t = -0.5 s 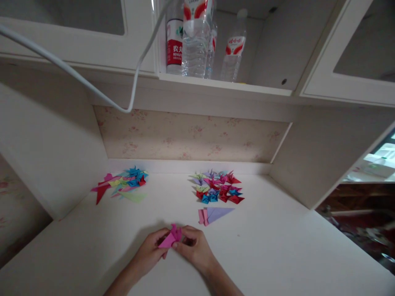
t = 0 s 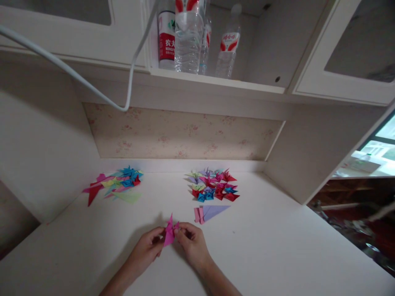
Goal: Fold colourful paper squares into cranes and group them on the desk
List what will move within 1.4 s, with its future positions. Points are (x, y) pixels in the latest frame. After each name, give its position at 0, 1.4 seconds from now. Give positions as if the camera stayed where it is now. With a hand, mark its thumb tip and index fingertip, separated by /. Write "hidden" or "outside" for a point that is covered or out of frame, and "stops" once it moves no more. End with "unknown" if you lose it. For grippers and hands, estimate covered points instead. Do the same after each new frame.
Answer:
right hand: (175, 230)/(171, 233) (182, 222)/(180, 223)

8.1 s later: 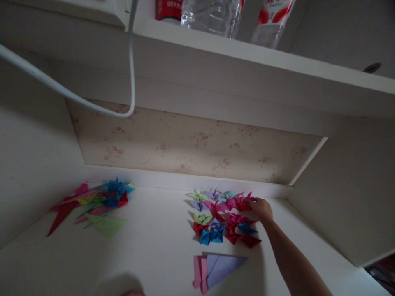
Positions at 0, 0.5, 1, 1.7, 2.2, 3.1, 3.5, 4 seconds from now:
light green paper plane: (107, 224) (107, 224) (107, 224) (107, 224) (113, 224) outside outside outside
right hand: (247, 199)/(250, 202) (246, 198)/(249, 199) (261, 203)/(261, 203) outside outside unknown

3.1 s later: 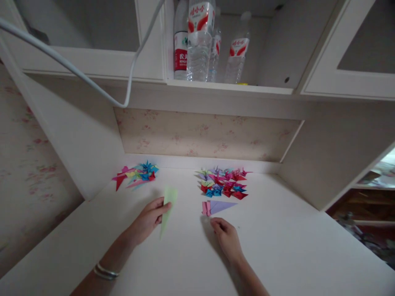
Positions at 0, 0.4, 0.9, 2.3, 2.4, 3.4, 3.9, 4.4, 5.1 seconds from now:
light green paper plane: (169, 204) (192, 214) (192, 219) (225, 205) stops
left hand: (172, 205)/(174, 203) (196, 219)/(192, 216) (191, 216)/(192, 214) (220, 201)/(219, 201) (218, 202)/(217, 198) (190, 198)/(186, 207) (178, 212)/(170, 223) (175, 213)/(169, 222) (172, 215)/(178, 222)

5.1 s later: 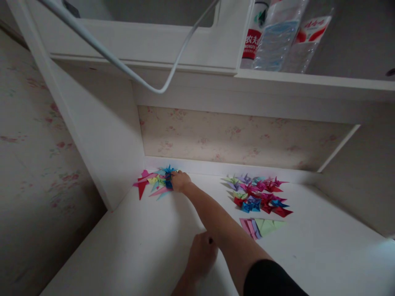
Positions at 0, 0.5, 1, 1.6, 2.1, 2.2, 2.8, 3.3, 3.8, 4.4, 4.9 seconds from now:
blue paper crane: (169, 178) (169, 178) (172, 172) (234, 229) (230, 236) (229, 234) (225, 235) (222, 229) (226, 230) (226, 230) (233, 230)
left hand: (215, 238)/(222, 248) (217, 235)/(221, 245) (218, 233)/(219, 246) (221, 231)/(216, 245) (227, 238)/(221, 235) (227, 239)/(220, 235) (222, 233)/(218, 235) (214, 226)/(214, 229) (215, 227)/(214, 231) (217, 230)/(215, 236) (230, 241)/(225, 249)
right hand: (172, 184)/(172, 181) (173, 186)/(173, 183) (178, 180)/(174, 176) (237, 227)/(235, 226) (232, 230)/(228, 226) (231, 230)/(228, 227) (228, 236)/(230, 237) (230, 235)/(227, 234) (233, 237)/(227, 229) (227, 246)/(224, 230) (238, 231)/(232, 230)

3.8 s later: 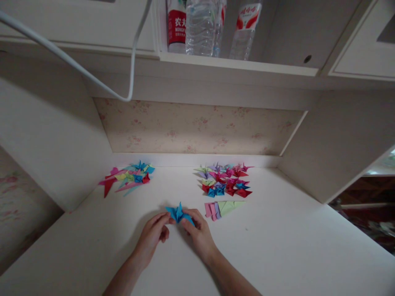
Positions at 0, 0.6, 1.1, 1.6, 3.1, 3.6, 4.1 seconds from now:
blue paper crane: (179, 215) (179, 215) (184, 214) (254, 173) (246, 174) stops
left hand: (171, 214)/(172, 217) (172, 216)/(171, 222) (182, 224)/(179, 232) (182, 220)/(181, 228) (179, 218)/(180, 228) (181, 219)/(180, 228) (178, 222)/(179, 228)
right hand: (184, 219)/(181, 214) (177, 229)/(180, 215) (191, 214)/(186, 214) (255, 173)/(253, 176) (249, 175)/(249, 176) (255, 178)/(254, 178) (249, 196)/(247, 197)

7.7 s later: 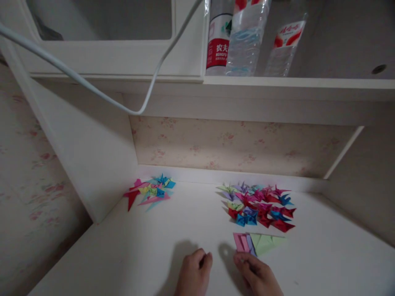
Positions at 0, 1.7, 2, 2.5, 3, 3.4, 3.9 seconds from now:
blue paper crane: (160, 193) (206, 219) (286, 227) (291, 226) (295, 225) (299, 224) (299, 224)
left hand: (210, 253)/(206, 270) (214, 255)/(211, 273) (216, 258)/(210, 274) (215, 258)/(208, 274) (215, 258)/(208, 274) (201, 244)/(198, 259) (143, 213)/(139, 203)
right hand: (230, 254)/(227, 263) (213, 216)/(213, 220) (296, 229)/(292, 231) unknown

